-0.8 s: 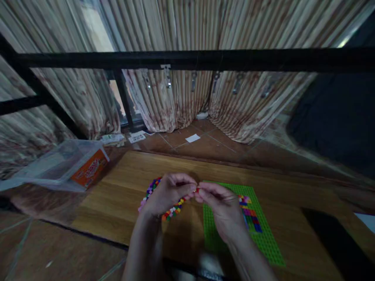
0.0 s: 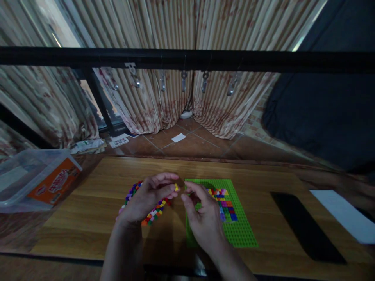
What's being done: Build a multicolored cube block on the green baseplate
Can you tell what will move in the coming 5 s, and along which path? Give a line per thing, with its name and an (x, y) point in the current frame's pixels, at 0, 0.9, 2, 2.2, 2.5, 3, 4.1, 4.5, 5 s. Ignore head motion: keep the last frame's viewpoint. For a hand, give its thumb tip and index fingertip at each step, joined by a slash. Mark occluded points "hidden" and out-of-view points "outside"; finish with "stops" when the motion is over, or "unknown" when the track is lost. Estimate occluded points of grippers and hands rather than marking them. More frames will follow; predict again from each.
left hand: (177, 188)/(180, 179) (217, 181)/(220, 177) (226, 189)/(226, 184) (227, 188)/(227, 187) (218, 178)/(217, 175) (150, 163)/(150, 162) (194, 178)/(195, 174) (207, 188)/(209, 181) (208, 191)/(211, 185)
right hand: (186, 196)/(182, 185) (229, 194)/(224, 189) (228, 195)/(224, 190) (228, 195)/(224, 190) (236, 187)/(232, 183) (201, 202)/(196, 201) (227, 193)/(227, 192) (227, 193)/(224, 193) (229, 192)/(229, 187)

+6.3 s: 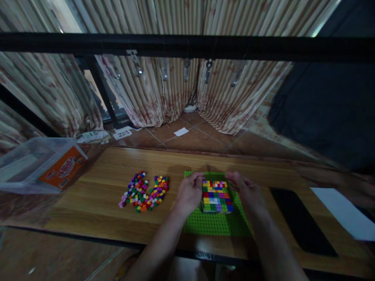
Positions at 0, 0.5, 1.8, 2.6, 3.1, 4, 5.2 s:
green baseplate with multicolored block: (214, 203) (214, 203) (210, 202) (189, 202) (194, 203) stops
handful of pink bricks: (123, 201) (123, 201) (123, 201) (123, 201) (123, 201) (122, 202) (150, 194)
left hand: (200, 177)/(207, 174) (207, 179)/(212, 182) (200, 178)/(206, 179) (176, 178)/(184, 177) (182, 178)/(189, 179) (116, 220)/(115, 206) (152, 199)/(153, 195)
right hand: (234, 173)/(227, 175) (222, 178)/(217, 182) (217, 179)/(214, 183) (194, 177)/(193, 181) (200, 180)/(199, 184) (220, 183)/(215, 184) (207, 188)/(197, 183)

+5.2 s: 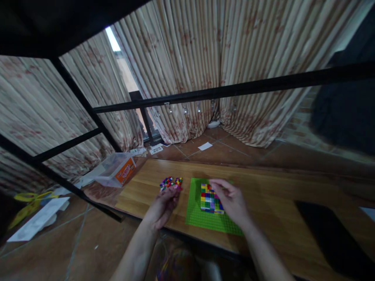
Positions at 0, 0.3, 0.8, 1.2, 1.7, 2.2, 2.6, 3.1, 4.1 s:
handful of pink bricks: (175, 188) (210, 185) (210, 185) hidden hidden hidden hidden hidden (195, 184)
left hand: (176, 190)/(177, 189) (211, 189)/(212, 185) (210, 175)/(215, 179) (195, 175)/(196, 177) (201, 182)/(201, 186) (201, 186)/(200, 191) (201, 188)/(200, 192) (201, 190)/(201, 191) (196, 182)/(197, 178)
right hand: (214, 186)/(208, 183) (213, 186)/(205, 180) (222, 179)/(219, 176) (229, 186)/(227, 182) (207, 188)/(203, 190) (202, 190)/(200, 193) (204, 189)/(200, 191) (204, 190)/(199, 191) (199, 185)/(196, 181)

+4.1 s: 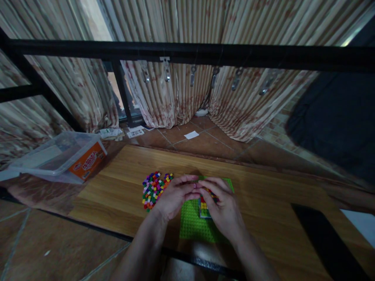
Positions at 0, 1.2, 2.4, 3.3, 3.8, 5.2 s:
left hand: (198, 186)/(198, 179) (202, 189)/(201, 191) (199, 176)/(197, 181) (193, 171)/(204, 177) (200, 188)/(199, 194) (206, 193)/(202, 197)
right hand: (202, 190)/(197, 184) (208, 192)/(203, 192) (220, 187)/(217, 182) (211, 189)/(206, 186) (205, 196)/(201, 193) (207, 194)/(205, 188)

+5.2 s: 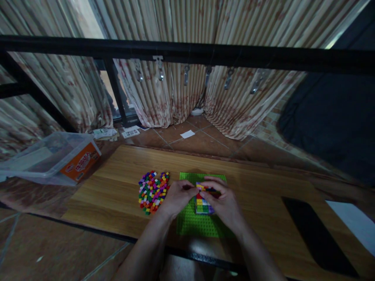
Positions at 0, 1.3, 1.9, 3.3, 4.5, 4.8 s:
left hand: (201, 190)/(198, 194) (195, 183)/(197, 180) (203, 190)/(202, 183) (144, 164)/(145, 166) stops
right hand: (202, 191)/(200, 185) (205, 192)/(200, 190) (203, 191)/(201, 186) (160, 214)/(160, 201) (163, 200)/(159, 202) (163, 198)/(159, 198)

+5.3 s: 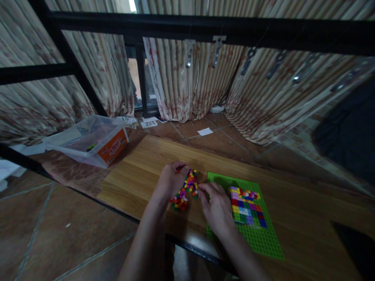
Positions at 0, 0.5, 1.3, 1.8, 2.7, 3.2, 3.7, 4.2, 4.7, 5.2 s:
small orange brick: hidden hidden (218, 179) (238, 185) hidden hidden hidden hidden hidden hidden
small white brick: hidden hidden hidden hidden hidden hidden hidden hidden (237, 186) (251, 189)
left hand: (189, 168)/(191, 171) (192, 169)/(193, 173) (222, 176)/(219, 187) (243, 180)/(235, 193) (232, 190)/(231, 191) (233, 191)/(234, 195) (232, 190)/(233, 194) (233, 192)/(235, 194) (241, 190)/(238, 184) (239, 187)/(237, 182)
right hand: (202, 191)/(196, 188) (198, 192)/(194, 193) (222, 185)/(218, 180) (242, 187)/(236, 186) (244, 194)/(238, 197) (246, 195)/(240, 195) (244, 190)/(241, 184) (239, 191)/(236, 186) (247, 194)/(239, 187) (254, 192)/(249, 190)

